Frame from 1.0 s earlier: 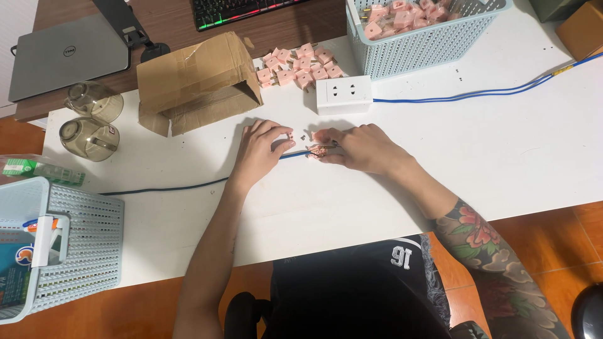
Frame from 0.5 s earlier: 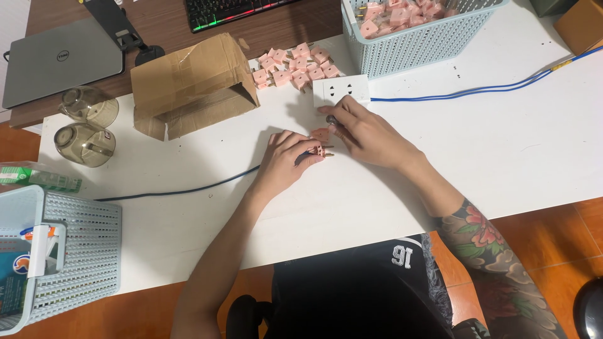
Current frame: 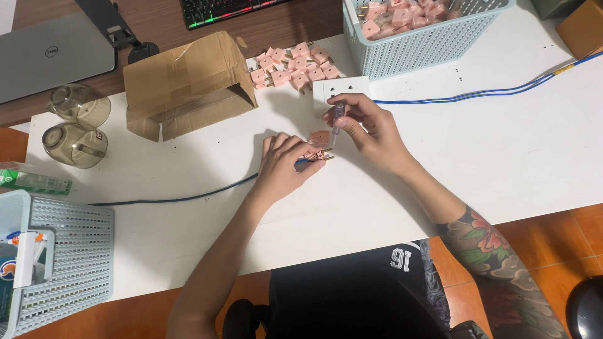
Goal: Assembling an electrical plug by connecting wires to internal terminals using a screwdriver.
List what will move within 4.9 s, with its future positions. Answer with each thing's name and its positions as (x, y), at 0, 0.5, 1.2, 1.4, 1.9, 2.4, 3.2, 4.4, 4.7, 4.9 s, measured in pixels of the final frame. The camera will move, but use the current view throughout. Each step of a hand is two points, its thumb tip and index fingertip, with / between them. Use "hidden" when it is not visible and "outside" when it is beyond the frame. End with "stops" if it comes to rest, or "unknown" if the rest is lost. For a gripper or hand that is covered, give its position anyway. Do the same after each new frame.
small clear-handled screwdriver: (336, 121) (324, 133) (319, 145) (318, 149) (318, 148) (320, 148) (317, 147) (318, 143) (330, 136) (356, 106)
left hand: (322, 165)/(316, 154) (322, 164)/(311, 158) (320, 166)/(310, 158) (320, 166)/(312, 158) (321, 167)/(309, 162) (323, 169)/(310, 161) (317, 165)/(311, 157) (318, 164)/(307, 159) (318, 164)/(307, 152) (296, 145)/(296, 132)
right hand: (334, 121)/(328, 99) (325, 131)/(313, 116) (322, 148)/(310, 135) (315, 155)/(307, 144) (311, 154)/(305, 140) (319, 145)/(305, 133) (313, 153)/(304, 138) (317, 148)/(307, 133) (328, 132)/(324, 119) (351, 109)/(345, 97)

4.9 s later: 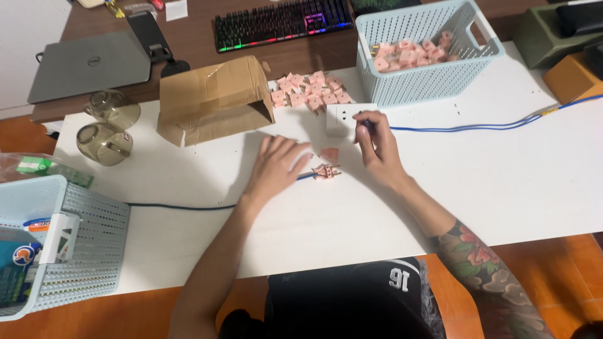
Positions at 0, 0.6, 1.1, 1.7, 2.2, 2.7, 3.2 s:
small clear-handled screwdriver: (367, 126) (358, 151) (355, 154) (366, 145) (362, 148) (365, 137) (343, 146)
pink plug cover: (329, 153) (329, 150) (323, 159) (337, 143) (332, 148) (342, 143) hidden
left hand: (308, 158)/(310, 147) (309, 156)/(312, 144) (319, 161)/(319, 155) (330, 177)/(329, 168) (330, 182)/(330, 169) (329, 183)/(328, 173) (330, 184)/(326, 174)
right hand: (362, 128)/(357, 118) (332, 157)/(336, 145) (327, 161)/(327, 155) (344, 141)/(350, 143) (338, 147)/(337, 145) (359, 135)/(354, 130) (342, 145)/(334, 129)

